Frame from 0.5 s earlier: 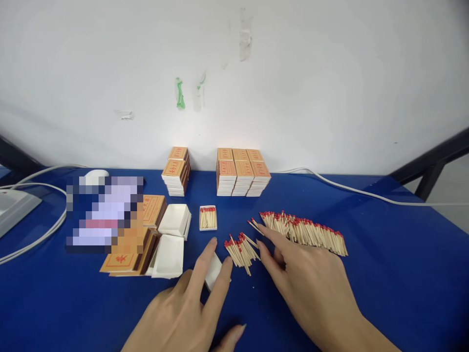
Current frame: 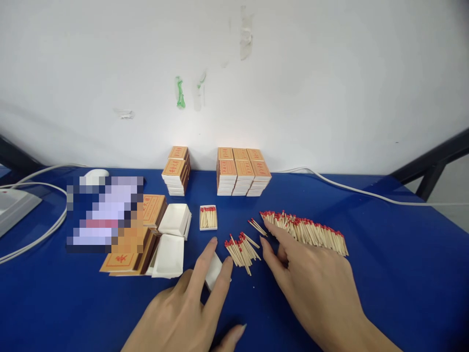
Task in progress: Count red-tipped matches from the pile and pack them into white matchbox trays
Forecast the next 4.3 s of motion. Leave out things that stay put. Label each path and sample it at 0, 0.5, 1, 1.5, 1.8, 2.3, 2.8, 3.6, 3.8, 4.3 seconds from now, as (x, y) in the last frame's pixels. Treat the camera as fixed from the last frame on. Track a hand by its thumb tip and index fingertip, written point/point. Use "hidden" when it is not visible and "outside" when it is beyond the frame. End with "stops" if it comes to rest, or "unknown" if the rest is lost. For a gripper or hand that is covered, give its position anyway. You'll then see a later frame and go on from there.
few red-tipped matches: (257, 227) (257, 227) (257, 228) (257, 229) (256, 229) (256, 227) (254, 229) (249, 240) hidden hidden
right hand: (272, 236)/(266, 221) (274, 237)/(264, 225) (277, 236)/(272, 237) (276, 236)/(272, 240) (276, 235)/(274, 241) (260, 227)/(267, 234) (266, 231)/(267, 239) (259, 242)/(260, 255) (258, 243)/(259, 256) (257, 244)/(256, 258)

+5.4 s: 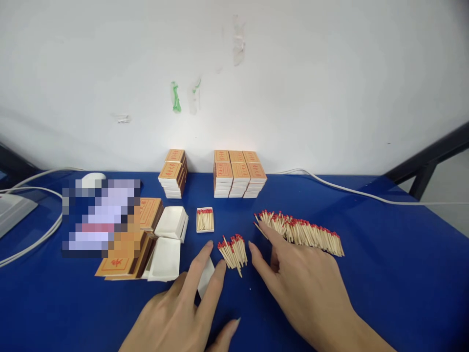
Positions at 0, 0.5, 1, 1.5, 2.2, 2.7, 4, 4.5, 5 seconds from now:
white matchbox tray: (207, 276) (207, 276) (207, 276) (207, 276) (207, 276) (207, 276) (201, 283) (202, 290) (222, 334)
bunch of red-tipped matches: (234, 253) (234, 253) (234, 253) (234, 253) (234, 253) (234, 253) (239, 248) (237, 252) (243, 260)
few red-tipped matches: (259, 225) (257, 227) (256, 229) (245, 235) (248, 244) (250, 247) hidden hidden hidden
left hand: (224, 309)/(222, 264) (224, 308)/(224, 262) (227, 307)/(223, 262) (219, 305)/(219, 267) (216, 307)/(220, 266) (216, 307)/(221, 265) (217, 309)/(229, 259) (204, 305)/(217, 265) outside/(223, 278)
right hand: (257, 243)/(259, 225) (258, 242)/(259, 226) (259, 232)/(259, 230) (256, 239)/(258, 248) (256, 249)/(264, 263) (263, 258)/(269, 269) (240, 252)/(254, 247) (235, 257)/(241, 245) (247, 261)/(241, 256)

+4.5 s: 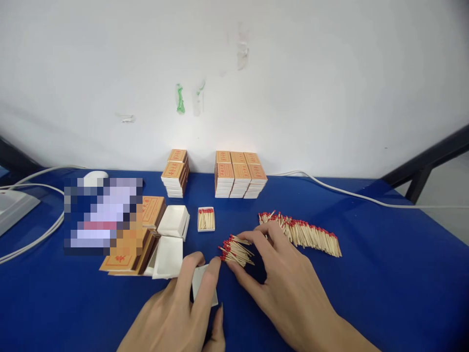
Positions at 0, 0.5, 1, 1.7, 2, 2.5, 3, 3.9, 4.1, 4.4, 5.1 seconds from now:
white matchbox tray: (205, 286) (226, 328) (227, 311) (229, 292) (229, 292) (230, 295) (230, 295) (232, 302) (232, 300) (233, 298) (232, 296)
bunch of red-tipped matches: (237, 251) (244, 259) (244, 257) (244, 257) (243, 264) (230, 292) (231, 293) (236, 297) (235, 293) stops
white matchbox tray: (169, 256) (169, 256) (169, 256) (169, 256) (169, 256) (185, 257) (195, 254) stops
left hand: (205, 302)/(218, 263) outside/(224, 276) unknown
right hand: (236, 256)/(241, 245) (247, 260)/(241, 255) (244, 264)/(238, 252) (249, 263)/(236, 263) (251, 268)/(237, 276) (249, 288)/(236, 297) (239, 298)/(232, 298) (242, 297)/(242, 301) (243, 296)/(242, 301) (244, 292)/(246, 302) (249, 288)/(250, 299)

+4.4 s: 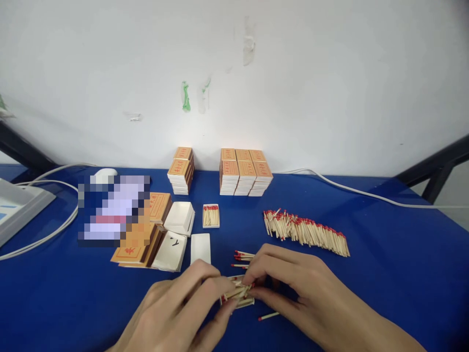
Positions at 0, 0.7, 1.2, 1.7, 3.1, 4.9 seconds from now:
white matchbox tray: (237, 292) (236, 291) (233, 285) stops
bunch of red-tipped matches: (237, 291) (237, 289) (233, 282) stops
pair of red-tipped matches: hidden hidden (237, 273) (240, 265) (246, 261) (234, 328)
left hand: (227, 296)/(237, 292) (214, 288)/(216, 292) (216, 294)/(216, 311) (212, 298)/(218, 320) (232, 312)/(249, 285) unknown
right hand: (248, 287)/(250, 296) (253, 283)/(255, 293) (247, 276)/(239, 284) (248, 268)/(236, 266) (257, 258)/(249, 252) outside/(233, 345)

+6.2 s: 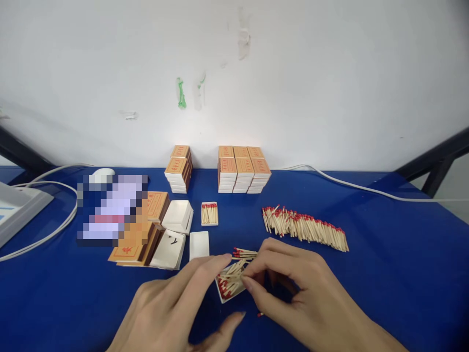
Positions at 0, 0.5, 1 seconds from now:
left hand: (229, 303)/(230, 261) (227, 295)/(234, 262) (219, 290)/(225, 266)
right hand: (246, 280)/(244, 295) (242, 286)/(249, 302) (252, 268)/(227, 256)

